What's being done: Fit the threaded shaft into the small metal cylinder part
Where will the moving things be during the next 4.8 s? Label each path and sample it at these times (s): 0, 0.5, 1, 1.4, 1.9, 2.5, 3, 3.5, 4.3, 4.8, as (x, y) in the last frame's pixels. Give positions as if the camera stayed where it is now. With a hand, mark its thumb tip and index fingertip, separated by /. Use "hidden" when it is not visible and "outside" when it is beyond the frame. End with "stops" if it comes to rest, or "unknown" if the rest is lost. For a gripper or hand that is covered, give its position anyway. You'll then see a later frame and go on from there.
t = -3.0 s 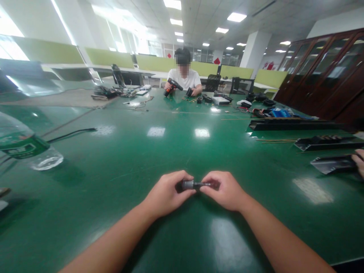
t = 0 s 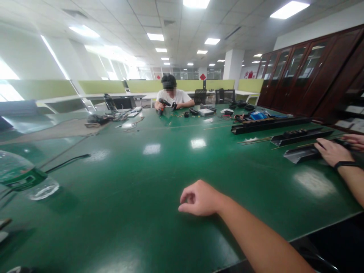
small metal cylinder with threaded shaft: hidden hidden (124, 204) (170, 193) (173, 195) (174, 198) (175, 198) (174, 197) (172, 195) (170, 193)
right hand: (179, 211)/(181, 206) (180, 214)/(181, 207) (181, 210)/(183, 203) (183, 202)/(181, 186) (182, 205)/(179, 194) (182, 201)/(179, 198) (183, 202)/(182, 200) (184, 202)/(184, 200) (186, 198)/(187, 197) (188, 195)/(188, 194)

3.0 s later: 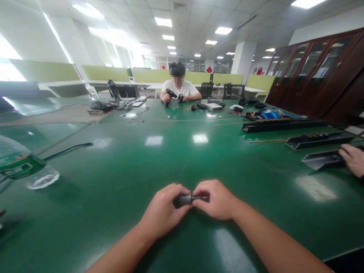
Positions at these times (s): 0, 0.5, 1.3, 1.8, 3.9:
small metal cylinder with threaded shaft: (187, 199) (186, 198) (183, 196) (181, 193) outside
left hand: (189, 203)/(189, 199) (187, 202)/(188, 197) (183, 199)/(185, 194) (182, 198)/(182, 192) (146, 234)/(151, 215)
right hand: (194, 203)/(193, 202) (195, 204)/(195, 202) (198, 199)/(198, 198) (199, 196)/(199, 194) (195, 201)/(196, 198)

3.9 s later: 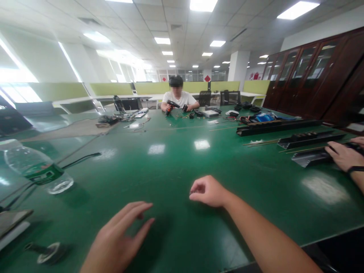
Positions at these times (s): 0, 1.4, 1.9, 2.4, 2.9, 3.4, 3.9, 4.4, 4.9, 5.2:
small metal cylinder with threaded shaft: (47, 252) (47, 252) (114, 219) (153, 200) (178, 187) (184, 193) stops
right hand: (190, 199)/(191, 196) (188, 205)/(190, 202) (188, 206)/(189, 203) (188, 204)/(190, 200) (193, 195)/(189, 183) (192, 197)/(189, 189) (193, 197)/(188, 189) (192, 196)/(188, 191) stops

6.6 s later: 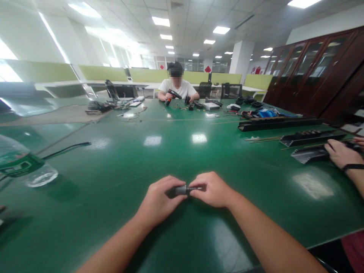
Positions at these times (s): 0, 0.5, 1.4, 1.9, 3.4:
right hand: (191, 193)/(188, 193) (192, 192)/(189, 192) (193, 190)/(191, 189) (194, 189)/(192, 188) (195, 188)/(193, 186)

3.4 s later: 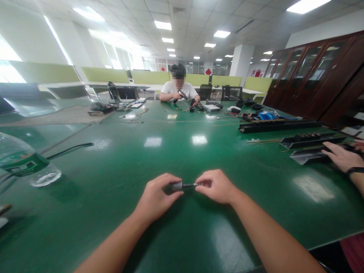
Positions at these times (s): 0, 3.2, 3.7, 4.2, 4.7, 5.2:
small metal cylinder with threaded shaft: (180, 187) (20, 266) (105, 229) (152, 209) (181, 196) (175, 189)
right hand: (197, 189)/(195, 187) (196, 206)/(193, 197) (196, 206)/(193, 197) (196, 207)/(192, 197) (192, 183)/(192, 182) (196, 187)/(192, 181)

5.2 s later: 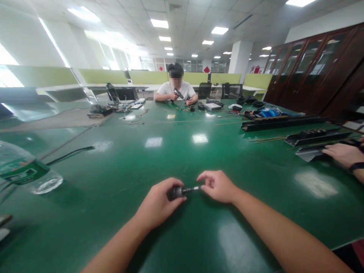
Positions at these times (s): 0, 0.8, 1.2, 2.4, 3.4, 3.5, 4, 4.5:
small metal cylinder with threaded shaft: (180, 192) (187, 196) (186, 197) (188, 198) (186, 197) (186, 196) (185, 195) (184, 193)
left hand: (183, 199)/(184, 190) (189, 203)/(191, 194) (189, 204)/(190, 194) (192, 203)/(193, 193) (189, 202)/(190, 191) (189, 201)/(190, 191) (188, 199)/(188, 190) (187, 199)/(188, 189)
right hand: (203, 190)/(197, 183) (198, 203)/(192, 192) (197, 202)/(192, 196) (196, 201)/(193, 199) (197, 200)/(196, 198) (198, 199)/(196, 198) (198, 198)/(198, 196) (199, 196)/(199, 194)

